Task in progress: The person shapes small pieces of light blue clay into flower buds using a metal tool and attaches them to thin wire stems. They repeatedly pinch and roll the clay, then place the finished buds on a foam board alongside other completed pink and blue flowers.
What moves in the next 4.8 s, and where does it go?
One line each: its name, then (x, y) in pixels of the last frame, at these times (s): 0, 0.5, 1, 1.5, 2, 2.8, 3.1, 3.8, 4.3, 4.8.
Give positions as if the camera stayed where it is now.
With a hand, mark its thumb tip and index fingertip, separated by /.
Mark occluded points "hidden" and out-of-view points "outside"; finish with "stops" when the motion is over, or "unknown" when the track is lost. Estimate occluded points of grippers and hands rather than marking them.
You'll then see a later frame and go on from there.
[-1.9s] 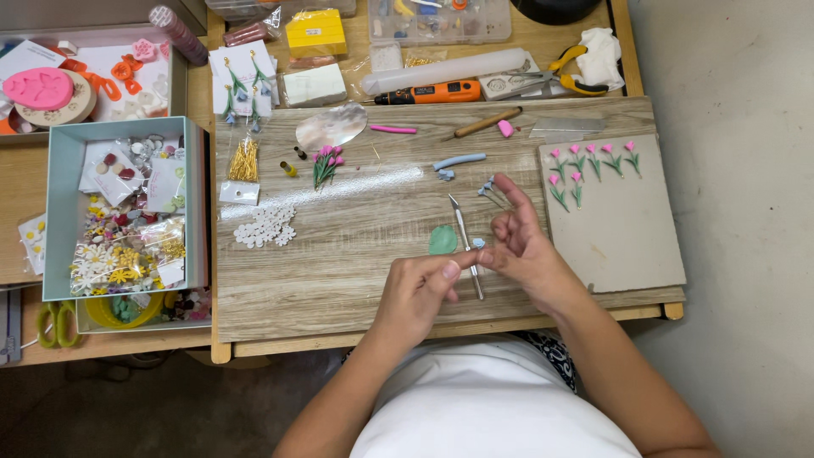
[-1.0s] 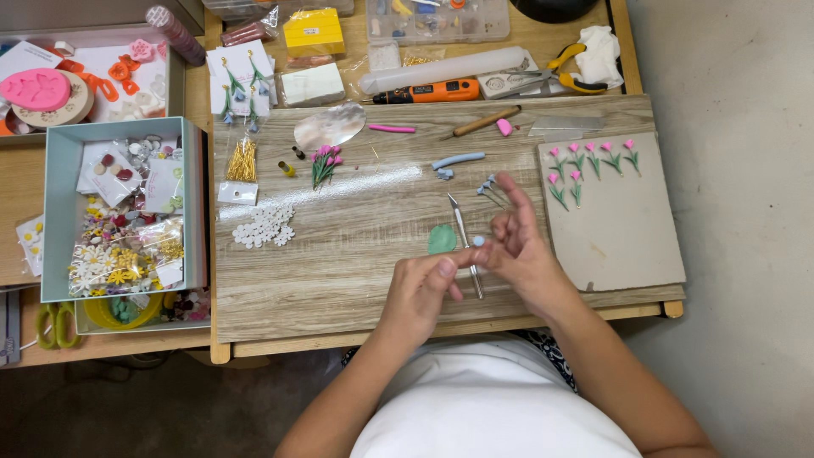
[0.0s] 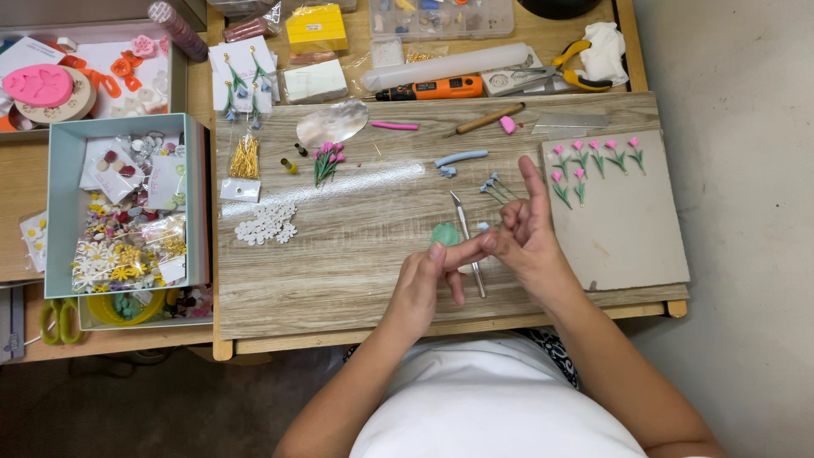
light blue clay flower bud on a wire stem: (483, 232) (479, 240) (481, 235) (483, 234) (477, 237) (476, 238) (467, 236) (458, 231) stops
left hand: (437, 243)/(486, 238) (427, 236)/(490, 245) (426, 236)/(491, 242) (414, 236)/(493, 243) (414, 231)/(494, 238) (485, 262)/(484, 241) (485, 253)/(481, 247) (461, 237)/(461, 219) (455, 236)/(457, 232) (460, 237)/(463, 231)
right hand: (480, 236)/(529, 163) (464, 250)/(512, 172) (466, 244)/(513, 168) (483, 237)/(530, 164) (465, 246)/(514, 170) (480, 233)/(518, 172) (491, 223)/(507, 178) (480, 245)/(475, 248) (480, 246)/(473, 249) (475, 254)/(473, 256)

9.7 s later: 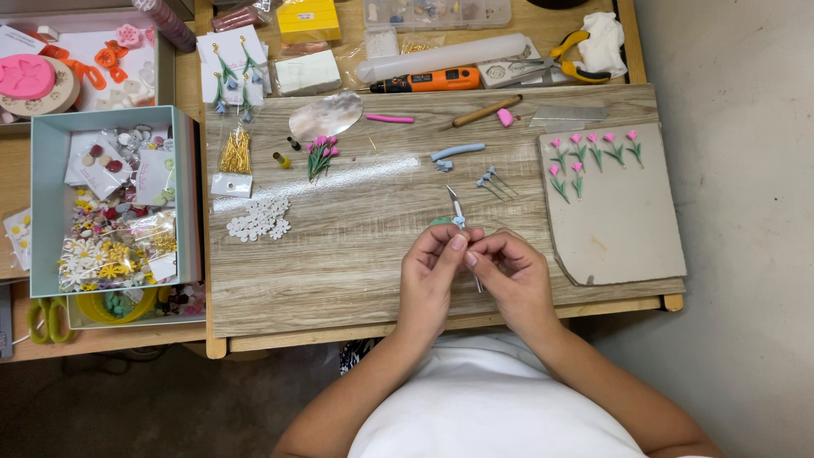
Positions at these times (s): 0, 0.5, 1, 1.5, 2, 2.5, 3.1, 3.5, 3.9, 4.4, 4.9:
light blue clay flower bud on a wire stem: (460, 228) (464, 226) (460, 229) (466, 226) (462, 228) (465, 227) (466, 227) (452, 228) (479, 242) (488, 243) (487, 255)
left hand: (457, 236)/(462, 238) (453, 235)/(464, 233) (461, 240)/(462, 241) (462, 239)/(469, 238) (464, 239)/(467, 240) (459, 238)/(470, 232) (457, 237)/(471, 235) (450, 235)/(453, 232) (470, 247)/(477, 244) (471, 257)/(485, 246) (458, 260)/(492, 270)
right hand: (464, 255)/(467, 256) (466, 253)/(469, 253) (464, 256)/(467, 256) (468, 253)/(470, 254) (466, 254)/(469, 254) (468, 252)/(471, 252) (467, 252)/(470, 252) (468, 255)/(472, 248) (476, 254)/(480, 221) (483, 254)/(490, 207) (466, 272)/(474, 204)

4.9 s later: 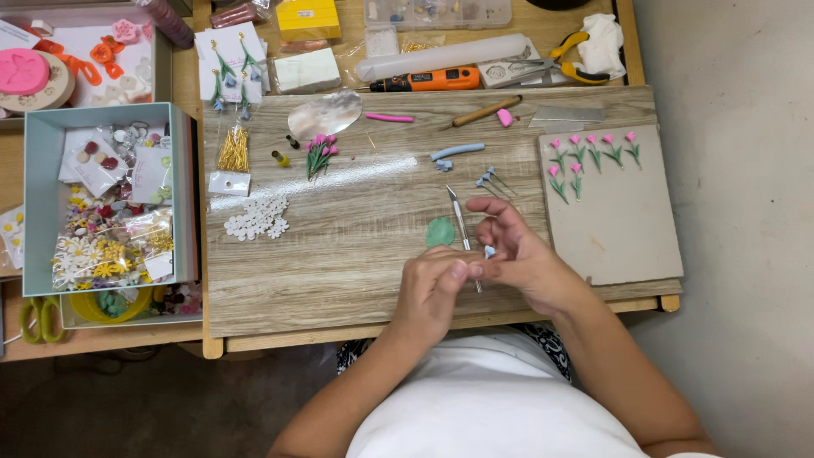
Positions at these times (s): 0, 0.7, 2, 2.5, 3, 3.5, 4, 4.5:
light blue clay flower bud on a wire stem: (487, 254) (484, 243) (486, 231) (485, 234) (487, 243) (484, 236) (477, 243) (478, 227)
left hand: (458, 260)/(491, 270) (440, 251)/(498, 264) (407, 234)/(494, 239) (411, 233)/(494, 242) (426, 250)/(495, 258) (420, 270)/(488, 247) (429, 259)/(495, 253) (473, 254)/(482, 234)
right hand: (466, 272)/(473, 204) (469, 262)/(498, 183) (471, 245)/(525, 167) (459, 255)/(512, 169) (466, 266)/(506, 175) (481, 247)/(522, 163) (454, 265)/(497, 174) (482, 233)/(529, 154)

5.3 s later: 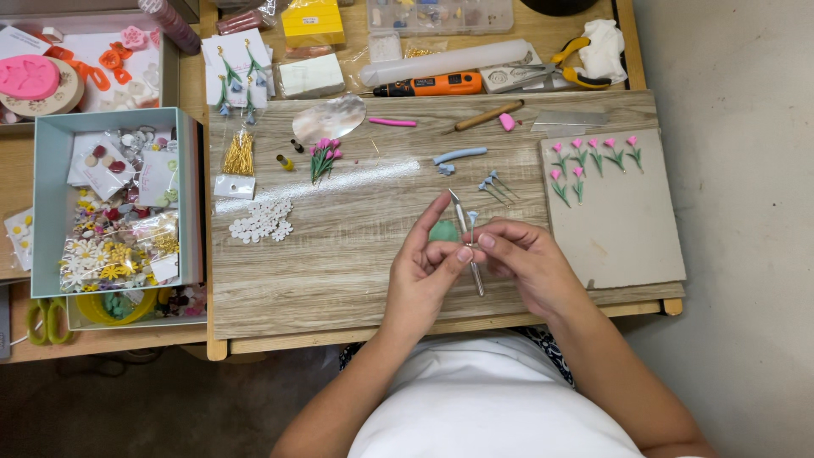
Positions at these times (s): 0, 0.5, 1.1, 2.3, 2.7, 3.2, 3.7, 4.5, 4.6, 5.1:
light blue clay flower bud on a wire stem: (473, 225) (482, 223) (479, 224) (483, 228) stops
left hand: (469, 249)/(443, 194) (473, 255)/(456, 210) (475, 254)/(459, 216) (475, 258)/(456, 236) (477, 257)/(458, 236) (475, 257)/(456, 243) (472, 256)/(453, 241) (473, 253)/(459, 245) stops
right hand: (481, 235)/(466, 233) (479, 236)/(477, 240) (476, 238)/(473, 243) (475, 243)/(480, 243) (484, 234)/(481, 238) (481, 238)/(485, 247) (480, 241)/(481, 248) (484, 243)/(486, 242) (483, 245)/(487, 247) (480, 248)/(487, 252)

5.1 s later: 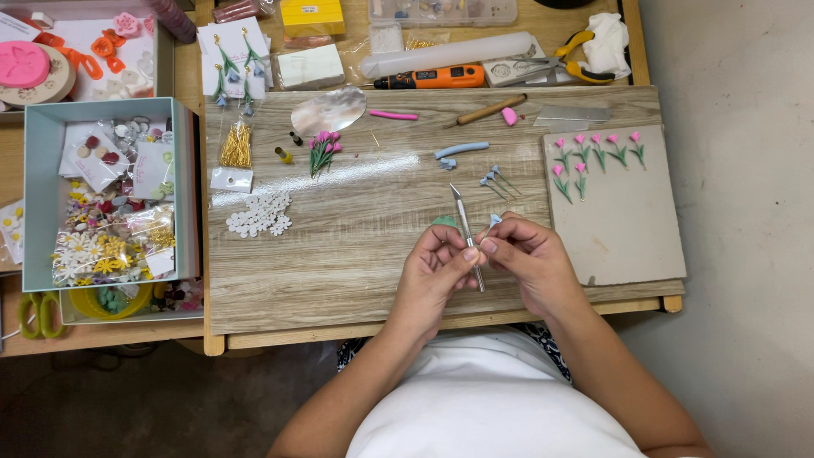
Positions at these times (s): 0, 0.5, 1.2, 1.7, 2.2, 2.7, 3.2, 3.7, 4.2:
light blue clay flower bud on a wire stem: (491, 226) (493, 222) (499, 223) (492, 234) (492, 251) (487, 249) (486, 238) stops
left hand: (475, 249)/(461, 244) (484, 254)/(481, 253) (484, 253)/(482, 253) (482, 252)/(482, 230) (471, 263)/(489, 259) (470, 257)/(488, 261) (451, 243)/(491, 251) (439, 238)/(493, 245) (429, 236)/(492, 248)
right hand: (482, 243)/(489, 247) (486, 239)/(492, 240) (483, 244)/(491, 243) (486, 251)/(494, 246) (484, 266)/(492, 215) (483, 261)/(495, 210) (488, 252)/(512, 205) stops

